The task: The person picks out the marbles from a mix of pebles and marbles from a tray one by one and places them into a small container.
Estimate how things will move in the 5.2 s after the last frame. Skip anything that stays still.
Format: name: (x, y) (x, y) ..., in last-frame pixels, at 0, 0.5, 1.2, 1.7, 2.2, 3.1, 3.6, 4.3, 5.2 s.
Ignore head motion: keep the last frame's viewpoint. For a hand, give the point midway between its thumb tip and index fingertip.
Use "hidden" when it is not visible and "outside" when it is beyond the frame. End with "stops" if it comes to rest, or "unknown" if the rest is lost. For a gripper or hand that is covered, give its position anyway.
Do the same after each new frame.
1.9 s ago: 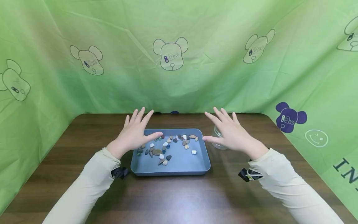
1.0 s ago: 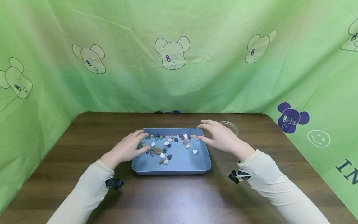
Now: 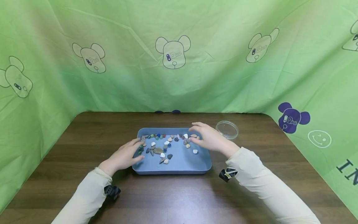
right hand: (198, 135) (195, 135) (190, 132) (189, 131) (190, 130) (192, 136) (192, 138) (192, 136) (190, 132)

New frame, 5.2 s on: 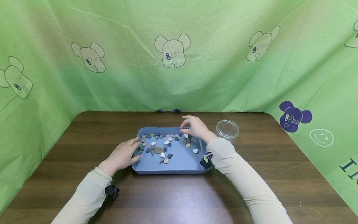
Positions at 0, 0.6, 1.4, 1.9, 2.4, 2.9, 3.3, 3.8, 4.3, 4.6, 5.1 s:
reddish glass marble: (181, 130) (183, 128) (189, 128) (195, 129) (201, 128) (207, 127) (211, 127) (217, 126) (223, 126) stops
right hand: (190, 131) (193, 129) (199, 129) (206, 131) (212, 129) (217, 129) (222, 127) (229, 126) (233, 126) stops

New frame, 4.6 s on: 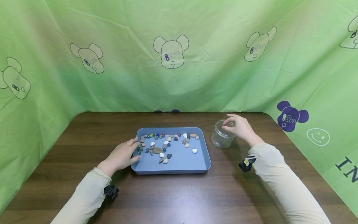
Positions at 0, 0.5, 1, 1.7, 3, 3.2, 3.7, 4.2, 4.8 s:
right hand: (233, 126) (233, 127) (234, 129) (232, 125) (204, 124) (201, 125) (195, 128) (190, 128) (189, 133)

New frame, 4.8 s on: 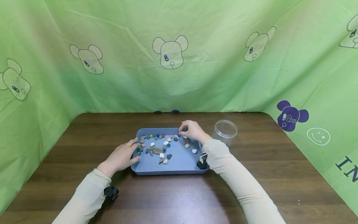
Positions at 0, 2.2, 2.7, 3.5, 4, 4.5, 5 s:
dark purple glass marble: (179, 136) (179, 131) (181, 130) (189, 128) (196, 127) (202, 126) (209, 126)
right hand: (189, 133) (189, 132) (191, 131) (199, 129) (206, 128) (212, 127) (219, 126)

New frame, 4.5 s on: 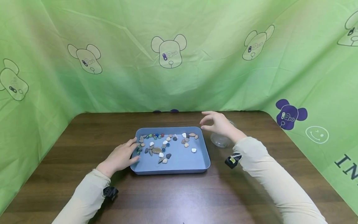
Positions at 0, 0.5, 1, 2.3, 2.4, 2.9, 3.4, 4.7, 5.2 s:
dark purple glass marble: (201, 126) (208, 125) (212, 125) (219, 125) (219, 125) (217, 126) (216, 126) (216, 126) hidden
right hand: (211, 126) (218, 125) (223, 125) (230, 126) (229, 126) (228, 126) stops

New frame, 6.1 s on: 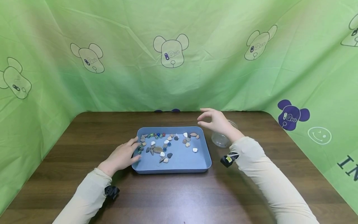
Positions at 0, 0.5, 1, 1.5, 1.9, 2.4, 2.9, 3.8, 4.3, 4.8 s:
right hand: (208, 122) (200, 124) (194, 126) (189, 129) (186, 131) (181, 133) (179, 135) (178, 144) (179, 146) unknown

